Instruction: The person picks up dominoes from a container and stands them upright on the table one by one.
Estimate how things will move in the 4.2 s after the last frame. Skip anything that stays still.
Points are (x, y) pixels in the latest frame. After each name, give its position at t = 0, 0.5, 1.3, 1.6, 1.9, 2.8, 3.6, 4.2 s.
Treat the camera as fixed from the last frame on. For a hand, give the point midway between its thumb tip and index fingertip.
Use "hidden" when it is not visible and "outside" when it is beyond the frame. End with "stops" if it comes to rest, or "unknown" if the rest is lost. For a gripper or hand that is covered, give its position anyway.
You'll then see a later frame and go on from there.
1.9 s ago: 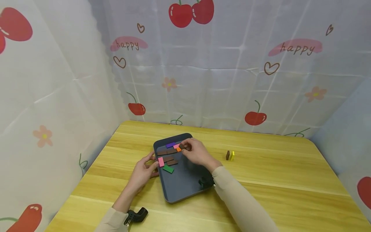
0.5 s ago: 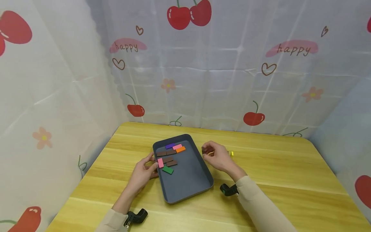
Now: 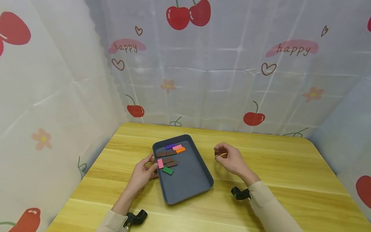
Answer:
brown domino: (216, 153) (230, 152) (237, 156) stops
right hand: (216, 154) (230, 153) (239, 155) (238, 156) (239, 157) (238, 157) (238, 157) (237, 152)

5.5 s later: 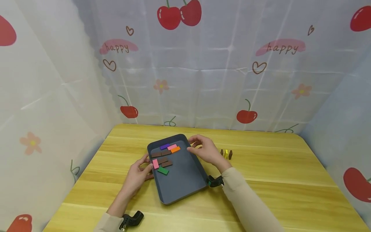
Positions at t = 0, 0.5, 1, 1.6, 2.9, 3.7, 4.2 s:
right hand: (189, 145) (177, 149) (171, 153) (170, 160) (172, 163) stops

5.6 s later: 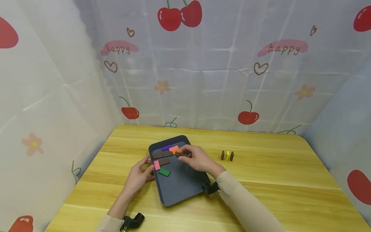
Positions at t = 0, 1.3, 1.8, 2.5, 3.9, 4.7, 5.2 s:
brown domino: (178, 155) (210, 155) (218, 154) (228, 154) (238, 156) stops
right hand: (179, 156) (209, 157) (217, 155) (228, 155) (239, 155) stops

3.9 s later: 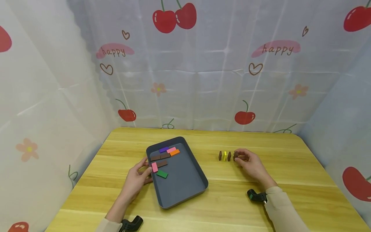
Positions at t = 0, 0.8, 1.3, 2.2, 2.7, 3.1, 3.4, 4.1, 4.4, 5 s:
right hand: (236, 155) (235, 155) (236, 156) (235, 156) (236, 155) (236, 153) (237, 152) (225, 150) (215, 150) (201, 148)

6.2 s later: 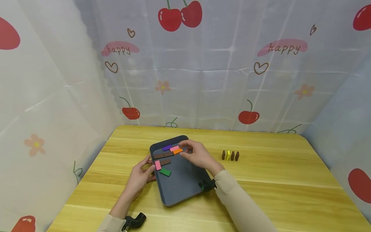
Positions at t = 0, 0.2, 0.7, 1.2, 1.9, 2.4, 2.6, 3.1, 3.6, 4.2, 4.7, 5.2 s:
green domino: (165, 172) (165, 172) (165, 172) (165, 172) (163, 171) (166, 170) (166, 171) (166, 170) (167, 169) (168, 162) (175, 158) (187, 155)
right hand: (180, 151) (177, 152) (171, 157) (168, 164) (165, 171) (166, 173) (167, 172) (167, 172) (167, 170) (168, 162) (176, 159) (188, 156)

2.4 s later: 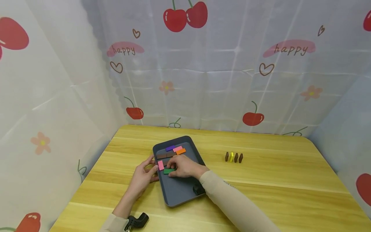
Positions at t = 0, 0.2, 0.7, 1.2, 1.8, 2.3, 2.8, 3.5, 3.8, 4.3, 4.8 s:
green domino: (169, 171) (169, 171) (169, 171) (170, 169) (171, 162) (178, 158) (191, 156) (208, 154) (211, 155) (221, 155) (232, 154)
right hand: (169, 173) (170, 173) (170, 173) (170, 171) (172, 163) (179, 160) (191, 157) (209, 156) (212, 157) (222, 157) (233, 155)

